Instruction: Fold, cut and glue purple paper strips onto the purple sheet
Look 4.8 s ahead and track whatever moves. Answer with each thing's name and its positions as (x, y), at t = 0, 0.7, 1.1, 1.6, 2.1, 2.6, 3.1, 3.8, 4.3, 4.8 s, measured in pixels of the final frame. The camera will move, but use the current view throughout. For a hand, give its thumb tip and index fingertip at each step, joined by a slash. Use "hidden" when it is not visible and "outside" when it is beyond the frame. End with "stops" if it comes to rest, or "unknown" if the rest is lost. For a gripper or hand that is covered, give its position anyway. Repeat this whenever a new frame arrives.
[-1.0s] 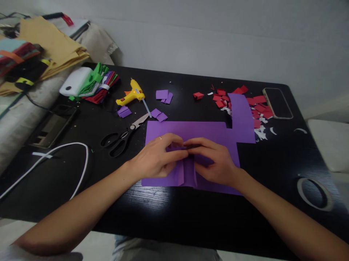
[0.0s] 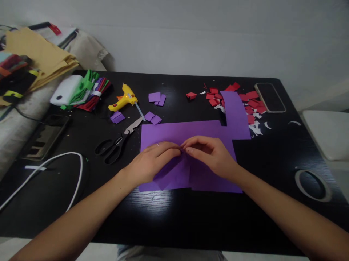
folded purple paper strip: (174, 168) (178, 177) (180, 174) (182, 179) (184, 177) (188, 179) (194, 175) (182, 177) (177, 171) (176, 167)
left hand: (171, 159)/(181, 156) (174, 163)/(186, 160) (178, 165)/(186, 159) (177, 157)/(177, 155) (181, 152)/(178, 154) (183, 151)/(179, 156) (183, 153)/(179, 155) (178, 166)/(188, 160) (177, 160)/(181, 157) (176, 161)/(179, 154)
right hand: (185, 150)/(183, 150) (186, 161)/(184, 157) (186, 160)/(186, 156) (187, 156)/(181, 156) (186, 154)/(183, 156) (187, 153)/(183, 156) (185, 152)/(184, 148) (185, 161)/(183, 152) (194, 152)/(184, 153) (191, 157)/(182, 155)

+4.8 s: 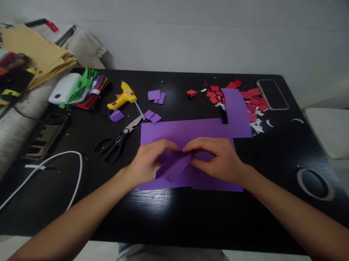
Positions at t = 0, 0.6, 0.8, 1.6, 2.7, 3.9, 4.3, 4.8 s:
folded purple paper strip: (176, 166) (175, 167) (171, 172) (187, 179) (188, 177) (194, 180) (188, 171) (189, 164)
left hand: (176, 160)/(179, 153) (175, 163)/(181, 153) (175, 161)/(184, 156) (180, 159)/(185, 158) (180, 157)/(181, 157) (179, 162)/(184, 156) (180, 161)/(183, 155) (179, 159)/(179, 154)
right hand: (191, 156)/(182, 154) (195, 153)/(185, 147) (187, 153)/(185, 154) (188, 157)/(184, 152) (187, 156)/(183, 150) (185, 158)/(183, 155) (189, 146)/(182, 150) (200, 155)/(183, 153)

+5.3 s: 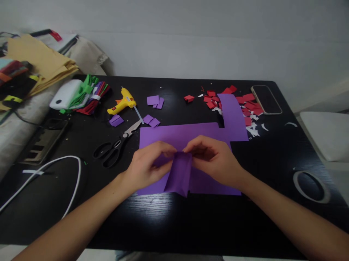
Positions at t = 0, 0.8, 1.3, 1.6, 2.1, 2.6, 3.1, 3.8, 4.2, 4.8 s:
folded purple paper strip: (179, 173) (181, 167) (177, 140) (176, 150) (173, 157) (174, 174) (188, 178) (189, 180) (188, 179) (186, 183)
left hand: (173, 159)/(175, 155) (169, 154)/(178, 154) (181, 156)/(168, 155) (177, 153)/(171, 142) (173, 150)/(171, 148) (168, 146)/(170, 149) (172, 153)/(174, 151) (174, 155)/(176, 155) (174, 155)/(176, 155) (169, 164)/(181, 158)
right hand: (185, 159)/(184, 153) (184, 152)/(181, 150) (187, 148)/(181, 149) (185, 145)/(177, 145) (181, 148)/(173, 150) (179, 151)/(176, 145) (177, 154)/(176, 147) (179, 156)/(177, 151) (177, 157)/(177, 151) (179, 159)/(177, 154)

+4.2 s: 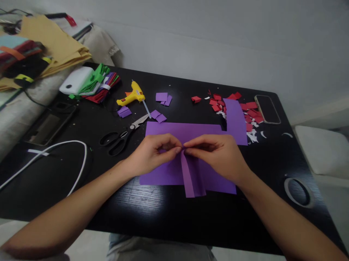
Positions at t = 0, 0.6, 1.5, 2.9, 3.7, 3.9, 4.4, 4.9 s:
folded purple paper strip: (192, 173) (190, 176) (187, 173) (193, 178) (187, 161) (187, 162) (188, 150) (187, 133)
left hand: (180, 149)/(182, 150) (174, 157)/(187, 152) (179, 157)/(184, 153) (180, 160)/(185, 154) (177, 152)/(177, 145) (176, 154)/(183, 147) (176, 151)/(176, 148) (180, 147)/(172, 145)
right hand: (184, 151)/(184, 146) (185, 153)/(183, 149) (186, 154)/(184, 149) (188, 159)/(184, 150) (195, 156)/(188, 151) (197, 154)/(188, 152) (188, 154)/(188, 150) (184, 151)/(190, 141)

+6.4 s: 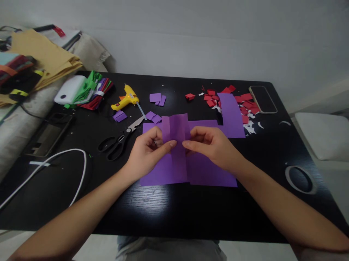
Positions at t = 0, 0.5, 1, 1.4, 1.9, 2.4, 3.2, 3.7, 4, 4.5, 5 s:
folded purple paper strip: (176, 133) (177, 134) (178, 134) (177, 134) (179, 135) (181, 154) (176, 135) (178, 139) (177, 140) (174, 141) (172, 140)
left hand: (176, 142)/(160, 147) (180, 145)/(167, 145) (179, 146)/(168, 147) (177, 144)/(166, 145) (176, 147)/(170, 142) (165, 142)/(174, 147) (176, 141)/(169, 148) (178, 142)/(169, 150) (178, 141)/(170, 148) (179, 142)/(162, 151) (177, 141)/(159, 149)
right hand: (180, 146)/(188, 146) (179, 143)/(186, 144) (177, 152)/(179, 144) (179, 155)/(183, 147) (181, 150)/(181, 145) (187, 141)/(185, 141) (179, 142)/(180, 144) (177, 145)/(181, 148) (177, 144)/(181, 147) (175, 146)/(178, 147) (177, 150)/(178, 145)

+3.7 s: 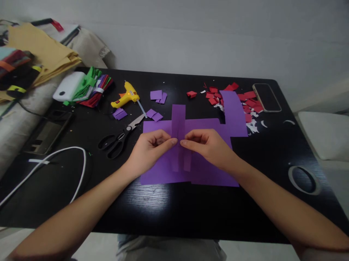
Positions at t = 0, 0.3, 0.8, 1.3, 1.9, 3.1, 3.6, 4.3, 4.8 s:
folded purple paper strip: (179, 137) (178, 139) (175, 139) (173, 138) (171, 134) (168, 136) (170, 138) (174, 144) (179, 138)
left hand: (179, 140)/(170, 149) (179, 139)/(171, 147) (180, 140)/(163, 149) (178, 139)/(160, 148) (176, 138)/(175, 138) (179, 143)/(177, 142) unknown
right hand: (178, 144)/(183, 147) (178, 142)/(182, 146) (176, 144)/(179, 146) (178, 149)/(179, 144) (183, 142)/(178, 137) (183, 141)/(180, 141) (181, 142)/(178, 141) (176, 149)/(176, 147) (177, 145)/(181, 146)

